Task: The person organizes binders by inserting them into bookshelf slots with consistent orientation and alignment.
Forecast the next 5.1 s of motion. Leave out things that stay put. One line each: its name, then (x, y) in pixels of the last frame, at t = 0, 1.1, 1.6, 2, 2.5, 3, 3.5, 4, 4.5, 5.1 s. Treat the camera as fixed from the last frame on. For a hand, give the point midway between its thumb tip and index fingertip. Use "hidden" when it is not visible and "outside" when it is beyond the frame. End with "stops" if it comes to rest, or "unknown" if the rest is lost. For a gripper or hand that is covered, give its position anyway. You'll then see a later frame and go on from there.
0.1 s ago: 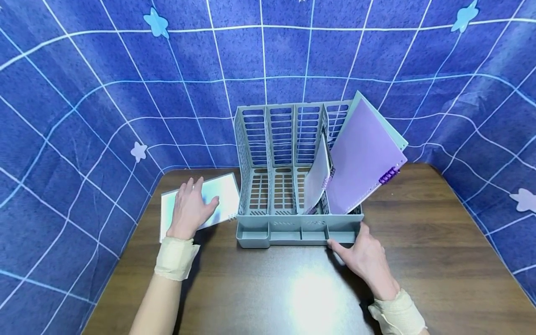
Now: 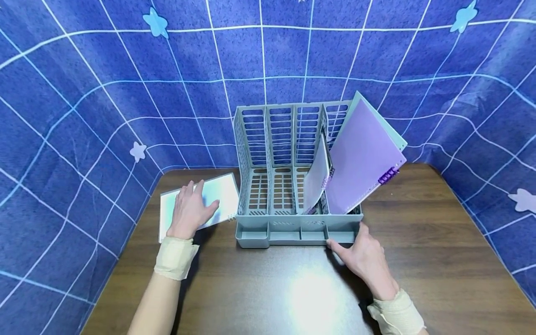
mint green spiral notebook: (202, 206) (199, 204) (198, 203) (197, 202) (193, 196) (193, 181) (191, 177) (187, 156) (203, 138) (258, 129)
left hand: (204, 191) (226, 207) (226, 211) (217, 207) (207, 203) (186, 185) (169, 165) (160, 155) (177, 155) (224, 142)

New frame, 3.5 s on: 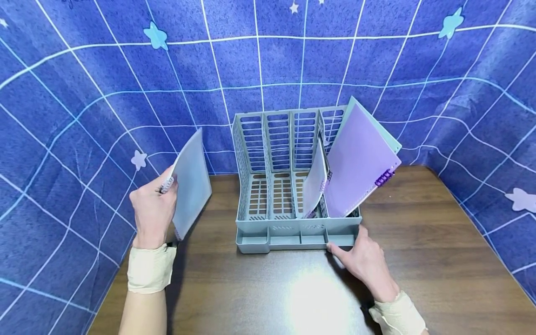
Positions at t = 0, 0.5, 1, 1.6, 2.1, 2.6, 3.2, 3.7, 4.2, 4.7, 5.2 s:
mint green spiral notebook: (191, 182) (186, 162) (201, 144) (250, 134) (287, 139) (302, 144) (303, 149) (313, 156) (319, 164) stops
left hand: (170, 172) (161, 162) (177, 161) (222, 148) (266, 148) (287, 142) (291, 140) (302, 152) (311, 158) (313, 167) (318, 173)

